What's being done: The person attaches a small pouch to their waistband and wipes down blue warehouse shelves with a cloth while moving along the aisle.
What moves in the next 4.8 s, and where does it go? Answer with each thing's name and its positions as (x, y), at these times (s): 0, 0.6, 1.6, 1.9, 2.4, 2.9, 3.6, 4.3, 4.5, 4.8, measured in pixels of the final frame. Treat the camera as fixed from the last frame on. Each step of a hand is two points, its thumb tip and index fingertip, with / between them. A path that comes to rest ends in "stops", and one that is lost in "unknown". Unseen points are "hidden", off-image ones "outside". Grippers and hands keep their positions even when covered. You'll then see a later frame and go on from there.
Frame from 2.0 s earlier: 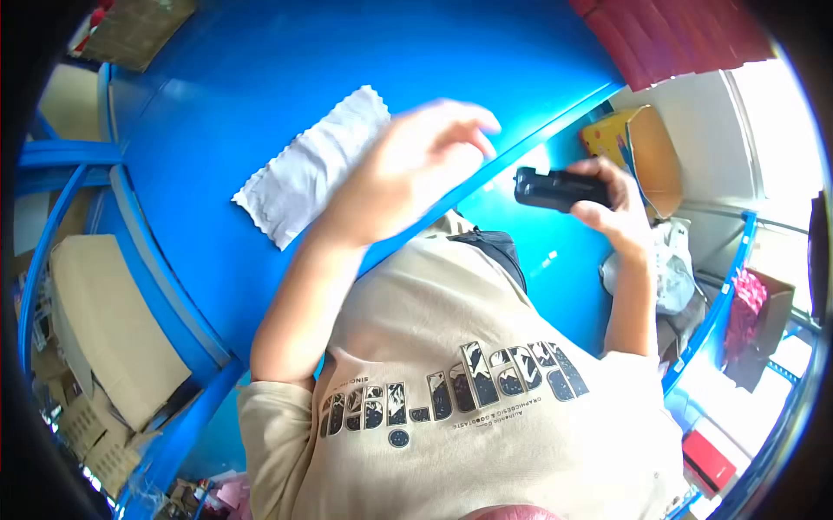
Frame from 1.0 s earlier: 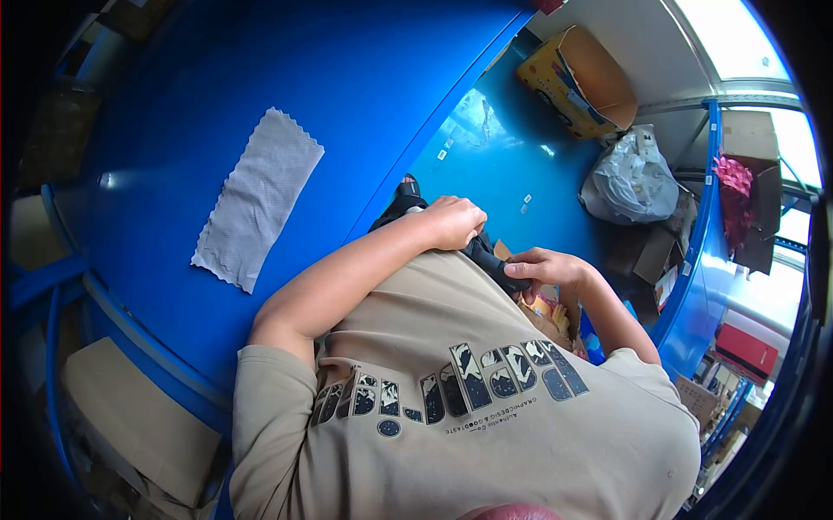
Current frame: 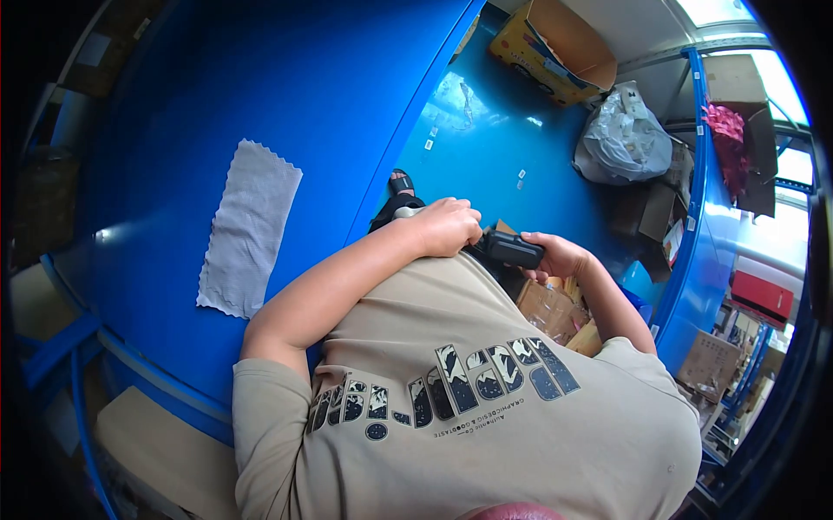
small black rectangular case: (513, 250) (490, 260) hidden hidden hidden hidden hidden hidden hidden hidden
left hand: (464, 240)/(466, 243) (451, 224)/(449, 225) (460, 231)/(463, 233) (460, 230)/(463, 234) (459, 225)/(459, 226) (452, 228)/(452, 226) (424, 234)/(426, 232) (433, 237)/(430, 236) (430, 234)/(428, 233) (432, 235)/(437, 229)
right hand: (527, 231)/(514, 257) (484, 255)/(496, 277) (490, 254)/(501, 262) (489, 263)/(497, 262) (493, 264)/(491, 253) (487, 240)/(489, 230) (461, 229)/(437, 230) (497, 229)/(492, 229) (532, 255)/(532, 255) (527, 263)/(523, 258)

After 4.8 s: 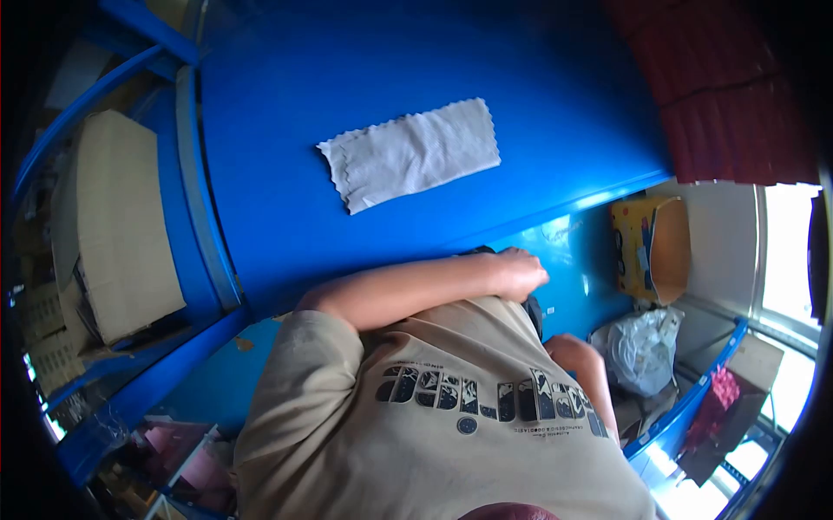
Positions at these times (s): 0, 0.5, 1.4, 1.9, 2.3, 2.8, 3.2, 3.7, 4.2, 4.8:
light gray cloth with scalloped edges: (410, 153) (400, 146) (316, 26) (331, 47) (375, 116) (406, 197) (337, 245) (322, 297) (176, 355) (161, 329)
left hand: (522, 286)/(525, 285) (410, 177)/(399, 142) (306, 29)/(300, 10) (317, 54)/(304, 30) (375, 146)/(350, 114) (425, 243)/(391, 222) (338, 308)/(309, 291) (308, 350)/(302, 342) (166, 394)/(154, 390) (158, 368)/(144, 357)
right hand: (544, 363)/(541, 358) (411, 173)/(400, 129) (315, 23)/(314, 8) (332, 51)/(323, 29) (396, 148)/(373, 114) (439, 238)/(407, 212) (361, 294)/(328, 276) (322, 343)/(305, 336) (185, 386)/(169, 380) (171, 366)/(150, 356)

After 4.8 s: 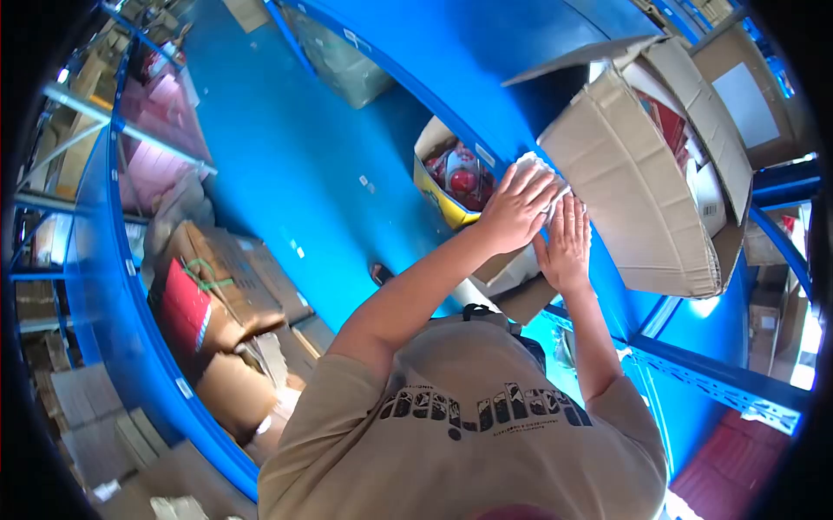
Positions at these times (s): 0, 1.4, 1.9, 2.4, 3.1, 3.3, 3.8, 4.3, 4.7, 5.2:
light gray cloth with scalloped edges: (553, 198) outside outside outside outside outside outside outside outside outside
left hand: (545, 217)/(556, 190) outside outside outside outside outside outside outside outside (395, 1)/outside
right hand: (540, 234)/(558, 202) (390, 3)/outside outside outside outside outside outside outside outside outside

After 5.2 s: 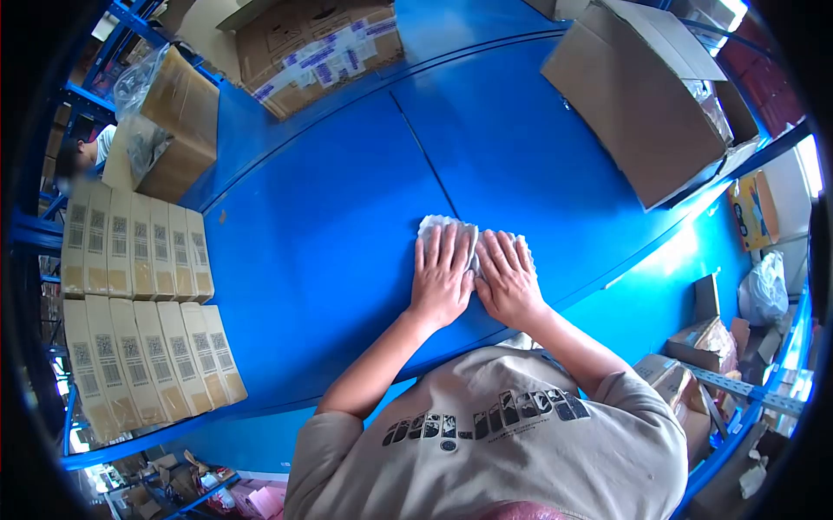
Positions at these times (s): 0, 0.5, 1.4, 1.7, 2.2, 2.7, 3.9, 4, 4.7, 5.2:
light gray cloth with scalloped edges: (475, 252) (475, 173) (445, 111) (448, 121) (476, 236) (475, 282) (308, 368) (305, 372) (290, 354) (254, 303)
left hand: (467, 274)/(466, 235) (468, 191)/(462, 161) (437, 120)/(421, 102) (441, 132)/(428, 113) (478, 262)/(463, 232) unknown
right hand: (477, 282)/(479, 244) (481, 192)/(474, 164) (446, 119)/(447, 98) (451, 132)/(451, 106) (490, 259)/(474, 223) (492, 310)/(472, 276) (328, 375)/(304, 352) (325, 380)/(302, 357) (308, 367)/(286, 345) (266, 323)/(251, 300)

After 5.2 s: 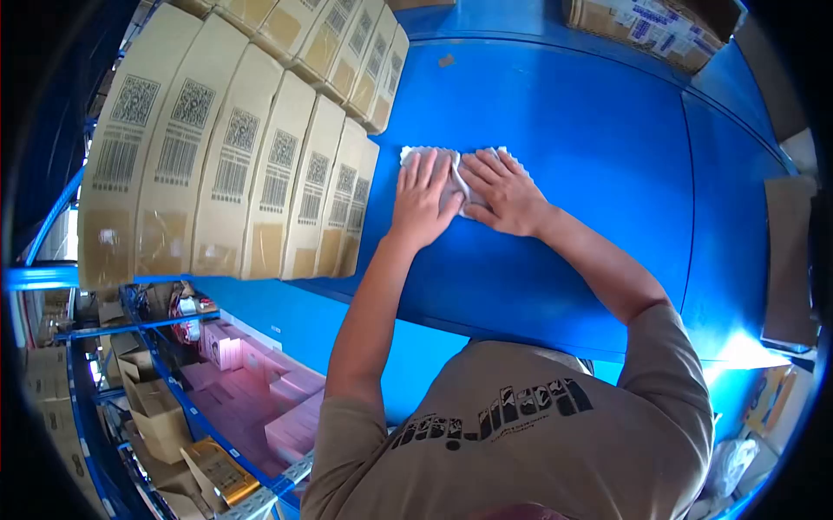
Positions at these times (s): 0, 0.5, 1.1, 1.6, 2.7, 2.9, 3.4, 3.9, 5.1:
light gray cloth with scalloped edges: (458, 177) (441, 132) (414, 229) (424, 280) (562, 139) (558, 125) (548, 192) (572, 298) (645, 121)
left hand: (458, 199)/(450, 162) (434, 145)/(424, 118) (407, 246)/(393, 215) (417, 299)/(410, 262) (550, 151)/(556, 122) (550, 138)/(551, 109) (530, 216)/(532, 181) (547, 317)/(567, 283) (644, 128)/(635, 102)

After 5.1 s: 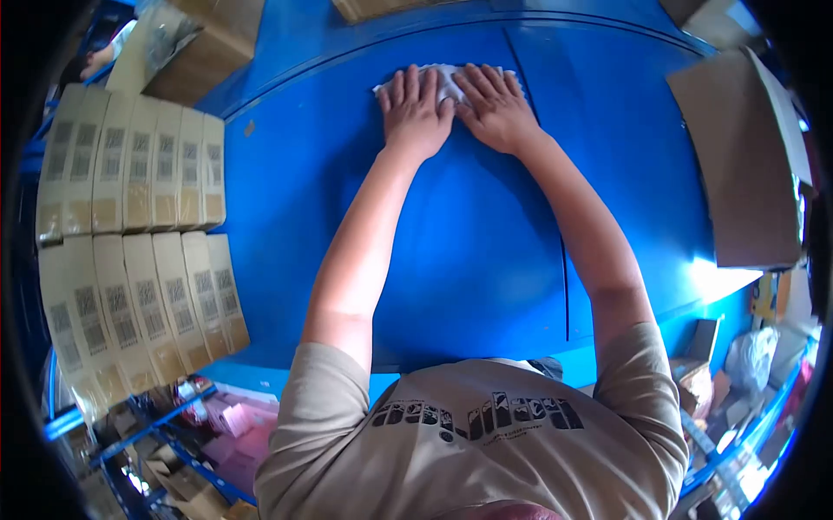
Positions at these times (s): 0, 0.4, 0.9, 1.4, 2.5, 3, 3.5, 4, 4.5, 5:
light gray cloth with scalloped edges: (449, 88) (432, 79) (420, 178) (446, 283) (303, 243) (318, 172) (262, 177) (367, 170) (508, 282) (459, 343)
left hand: (448, 99)/(433, 72) (426, 95)/(414, 68) (421, 201)/(405, 165) (448, 309)/(435, 267) (310, 262)/(294, 231) (315, 191)/(306, 159) (261, 196)/(248, 178) (360, 189)/(350, 158) (493, 300)/(510, 265) unknown
right hand: (455, 110)/(460, 75) (435, 98)/(445, 65) (433, 206)/(423, 156) (455, 318)/(445, 273) (311, 271)/(303, 238) (316, 197)/(320, 163) (262, 199)/(262, 171) (364, 203)/(371, 158) (495, 318)/(519, 275) (447, 369)/(474, 335)

